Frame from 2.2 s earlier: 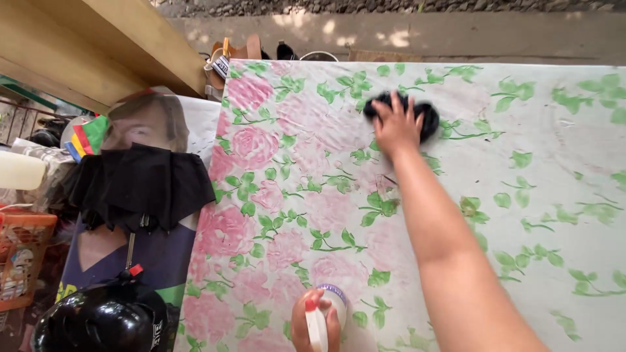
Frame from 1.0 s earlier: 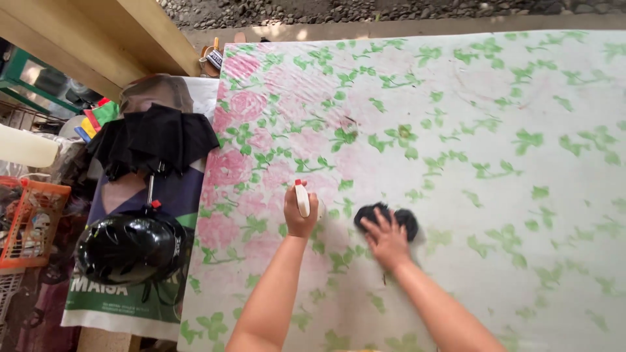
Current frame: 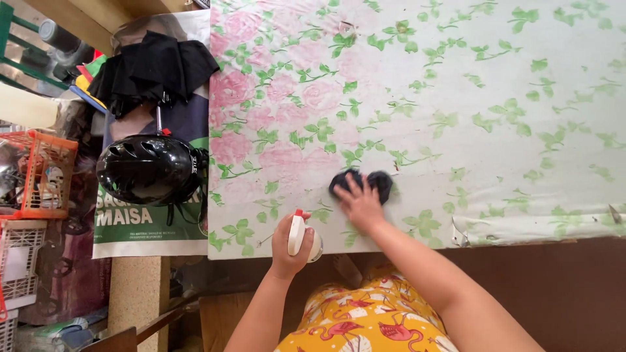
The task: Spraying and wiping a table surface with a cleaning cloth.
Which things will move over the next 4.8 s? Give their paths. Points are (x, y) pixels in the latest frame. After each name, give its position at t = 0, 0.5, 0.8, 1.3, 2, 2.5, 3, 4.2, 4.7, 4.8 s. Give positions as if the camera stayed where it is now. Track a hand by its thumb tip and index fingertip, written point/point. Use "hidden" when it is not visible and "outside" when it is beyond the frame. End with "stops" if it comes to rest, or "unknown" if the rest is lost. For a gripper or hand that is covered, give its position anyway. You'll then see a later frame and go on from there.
black cleaning cloth: (361, 187) (429, 200) (493, 186) (426, 173) (387, 151) (424, 158) (356, 208) (424, 151) (448, 51) (447, 51)
white spray bottle with red nozzle: (302, 238) (325, 241) (342, 230) (374, 206) (351, 219) (335, 240) (335, 247) (387, 203) (376, 200) (378, 200)
left hand: (309, 229)/(301, 213) (342, 226)/(339, 215) (355, 212)/(351, 205) (386, 200)/(382, 189) (363, 213)/(355, 196) (349, 238)/(346, 220) (348, 244)/(348, 225) (400, 200)/(396, 181) (386, 195)/(378, 178) (387, 195)/(379, 179)
right hand: (340, 205)/(334, 187) (408, 215)/(405, 197) (461, 190)/(469, 170) (412, 200)/(401, 186) (368, 176)/(361, 156) (404, 173)/(401, 156) (336, 230)/(330, 212) (411, 171)/(398, 160) (423, 60)/(423, 46) (420, 58)/(420, 43)

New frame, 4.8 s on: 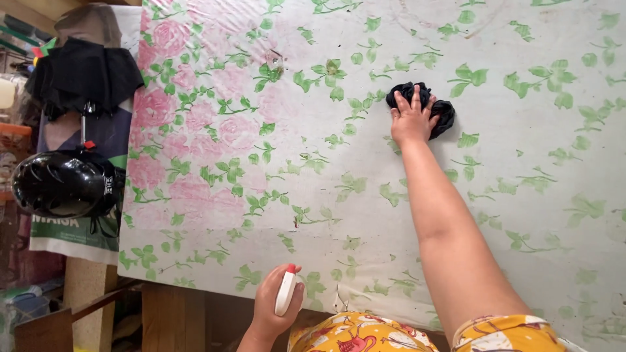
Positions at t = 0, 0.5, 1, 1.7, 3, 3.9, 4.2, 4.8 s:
black cleaning cloth: (421, 108) (345, 249) (375, 146) (406, 224) (452, 119) (373, 240) (391, 217) (363, 268)
white spray bottle with red nozzle: (287, 292) (300, 298) (287, 295) (308, 286) (324, 284) (299, 325) (291, 334) (311, 334)
left hand: (299, 285)/(294, 267) (313, 295)/(310, 275) (300, 290)/(296, 271) (320, 279)/(318, 267) (334, 283)/(335, 267) (310, 325)/(310, 309) (301, 335)/(303, 318) (322, 335)/(326, 318)
right hand: (389, 111)/(393, 93) (338, 276)/(319, 260) (352, 159)/(350, 142) (383, 242)/(381, 221) (415, 117)/(427, 94) (352, 264)/(345, 245) (356, 219)/(365, 198) (342, 288)/(337, 268)

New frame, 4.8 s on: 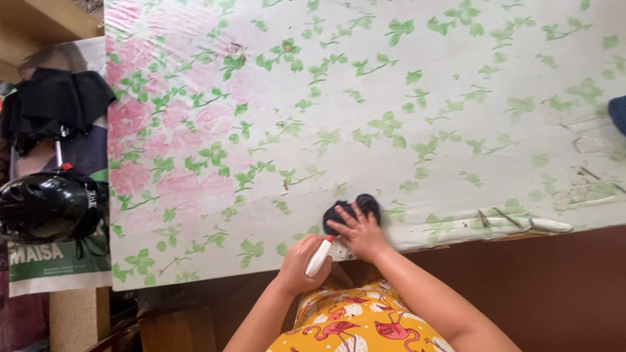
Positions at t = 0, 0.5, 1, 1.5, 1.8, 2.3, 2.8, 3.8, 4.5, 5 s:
black cleaning cloth: (351, 214) (480, 179) (415, 70) (419, 36) (413, 93) (396, 101) (395, 20) (354, 16) outside (353, 69)
white spray bottle with red nozzle: (318, 259) (346, 223) (345, 221) (332, 234) (343, 197) (342, 127) (325, 91) (321, 103) (321, 95) (321, 102)
left hand: (328, 258)/(328, 241) (356, 220)/(353, 203) (355, 215)/(347, 201) (340, 225)/(329, 216) (352, 191)/(341, 178) (349, 115)/(343, 107) (332, 82)/(326, 77) (338, 113)/(305, 83) (335, 106)/(302, 77) (338, 115)/(307, 87)
right hand: (337, 238)/(328, 221) (446, 185)/(452, 166) (390, 81)/(389, 66) (392, 45)/(394, 25) (388, 109)/(386, 91) (372, 112)/(370, 97) (368, 25)/(371, 9) (336, 35)/(328, 22) outside (339, 88)/(333, 73)

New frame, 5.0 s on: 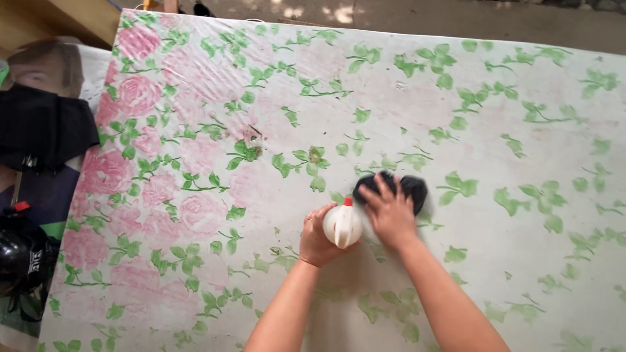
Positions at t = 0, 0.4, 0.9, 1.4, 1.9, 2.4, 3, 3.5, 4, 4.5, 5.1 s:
black cleaning cloth: (390, 193) (496, 136) (342, 64) (501, 54) (430, 232) outside (419, 231) outside (375, 211) (358, 105) (356, 105)
white spray bottle with red nozzle: (343, 226) (338, 233) (344, 234) (338, 235) (333, 218) (342, 262) outside (306, 345) (299, 216) (286, 202) (295, 208)
left hand: (358, 244)/(332, 205) (357, 246)/(328, 209) (359, 247)/(331, 209) (355, 250)/(326, 211) (349, 249)/(313, 187) (353, 259)/(343, 231) outside (320, 335)/(303, 310) (313, 197)/(303, 193) (299, 198)/(290, 181) (305, 199)/(296, 182)
right hand: (368, 207)/(366, 187) (465, 135)/(475, 115) (309, 80)/(312, 57) (465, 42)/(482, 25) (399, 241)/(400, 221) outside (385, 239)/(392, 215) outside/(359, 341) (344, 214)/(348, 193) (328, 109)/(333, 90) (326, 117)/(329, 98)

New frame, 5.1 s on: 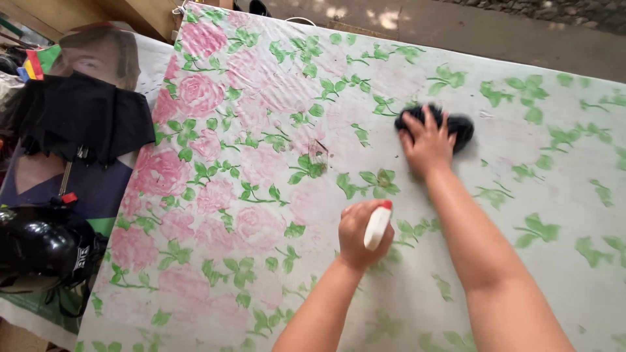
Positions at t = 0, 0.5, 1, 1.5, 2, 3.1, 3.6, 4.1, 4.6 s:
black cleaning cloth: (434, 127) (439, 329) outside (462, 325) outside outside outside (609, 341) outside
white spray bottle with red nozzle: (377, 230) (375, 270) outside outside outside outside outside outside outside
left hand: (387, 222)/(382, 203) (389, 270)/(383, 247) outside outside outside outside outside outside outside
right hand: (399, 136)/(404, 116) (401, 338)/(405, 312) outside (426, 331)/(433, 302) outside outside outside (567, 341)/(573, 311) outside

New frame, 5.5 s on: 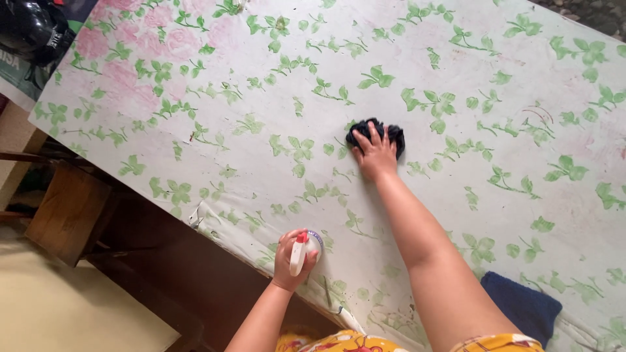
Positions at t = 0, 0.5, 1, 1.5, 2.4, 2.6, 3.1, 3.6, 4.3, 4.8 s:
black cleaning cloth: (376, 139) (373, 257) (390, 210) (431, 82) (421, 152) (453, 86) (505, 31) (565, 94) (446, 187) (370, 262)
white spray bottle with red nozzle: (304, 249) (305, 263) (332, 171) (336, 170) (336, 168) (341, 164) (338, 164) (338, 161) (332, 159) (325, 164)
left hand: (318, 249)/(305, 236) (323, 274)/(294, 241) (347, 186)/(322, 156) (351, 182)/(327, 150) (351, 186)/(326, 153) (356, 177)/(332, 145) (355, 176)/(332, 142) (353, 172)/(330, 140) (339, 184)/(316, 142) (334, 158)/(331, 139)
right hand: (352, 149)/(354, 129) (349, 270)/(350, 249) (366, 220)/(368, 201) (402, 84)/(413, 68) (396, 160)/(402, 143) (427, 91)/(435, 74) (477, 23)/(492, 9) (537, 86)/(554, 73) (419, 192)/(428, 176) (346, 276)/(351, 254)

